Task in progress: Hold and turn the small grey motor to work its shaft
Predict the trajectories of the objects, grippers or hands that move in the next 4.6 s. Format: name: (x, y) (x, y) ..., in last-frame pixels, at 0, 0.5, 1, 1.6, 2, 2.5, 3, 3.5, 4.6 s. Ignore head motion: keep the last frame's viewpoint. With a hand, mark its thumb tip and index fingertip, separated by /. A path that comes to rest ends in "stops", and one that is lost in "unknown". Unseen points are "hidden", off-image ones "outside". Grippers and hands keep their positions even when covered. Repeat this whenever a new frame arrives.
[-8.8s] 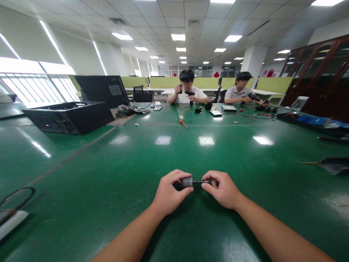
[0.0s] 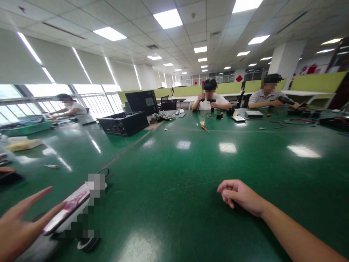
small grey motor with shaft: (87, 243) hidden hidden (212, 177) (215, 180) (216, 181) (216, 181) (215, 181) (213, 177)
right hand: (221, 193)/(218, 194) (221, 193)/(219, 193) (220, 192)/(217, 192) (221, 187)/(219, 173) (221, 183)/(219, 180) (222, 183)/(220, 182) (223, 183)/(221, 184) (223, 184)/(221, 183) (225, 179)/(225, 180)

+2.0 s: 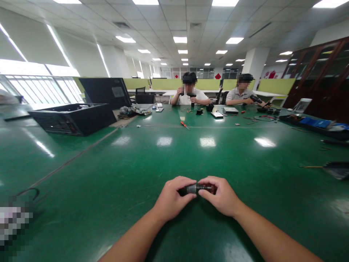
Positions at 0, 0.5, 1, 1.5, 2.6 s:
right hand: (200, 192)/(197, 188) (201, 191)/(198, 190) (202, 192)/(200, 191) (202, 192)/(200, 191) (205, 186)/(204, 187)

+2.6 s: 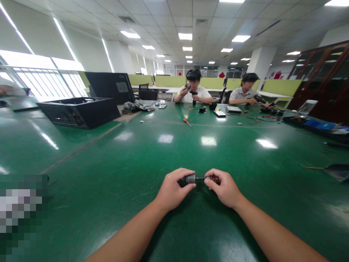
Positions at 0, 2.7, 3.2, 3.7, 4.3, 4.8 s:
small grey motor with shaft: (192, 178) hidden hidden (154, 191) (192, 181) (194, 182)
right hand: (205, 180)/(205, 181) (207, 176)/(204, 175) (207, 177)/(204, 175) (205, 184)/(202, 173) (201, 190)/(199, 177) (201, 187)/(198, 183)

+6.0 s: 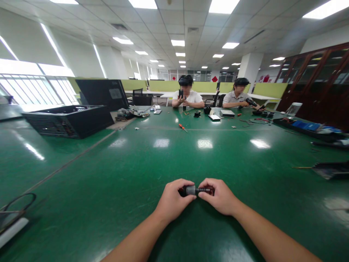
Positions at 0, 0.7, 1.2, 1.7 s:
right hand: (200, 194)/(199, 193) (200, 192)/(199, 191) (202, 189)/(201, 187) (205, 186)/(204, 185)

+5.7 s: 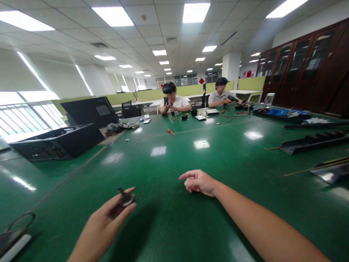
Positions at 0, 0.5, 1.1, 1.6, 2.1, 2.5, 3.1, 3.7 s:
small grey motor with shaft: (127, 199) (178, 182) (180, 184) (180, 184) (180, 183) (179, 183) (177, 181) (176, 180)
left hand: (135, 206)/(134, 191) (179, 187)/(180, 180) (181, 188)/(183, 181) (181, 189)/(183, 180) (181, 189)/(183, 181) (181, 189)/(182, 180) (178, 186)/(180, 177) (178, 185)/(178, 176)
right hand: (184, 184)/(180, 179) (186, 189)/(181, 177) (185, 188)/(184, 185) (186, 185)/(185, 184) (186, 185)/(185, 185) (186, 185)/(185, 184) (187, 182)/(186, 181) (189, 179)/(188, 178)

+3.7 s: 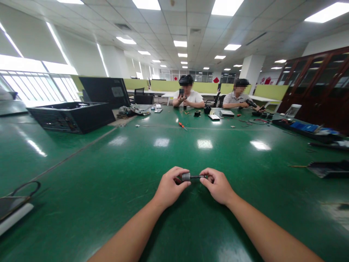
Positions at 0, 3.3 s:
right hand: (202, 180)/(200, 178) (204, 199)/(191, 191)

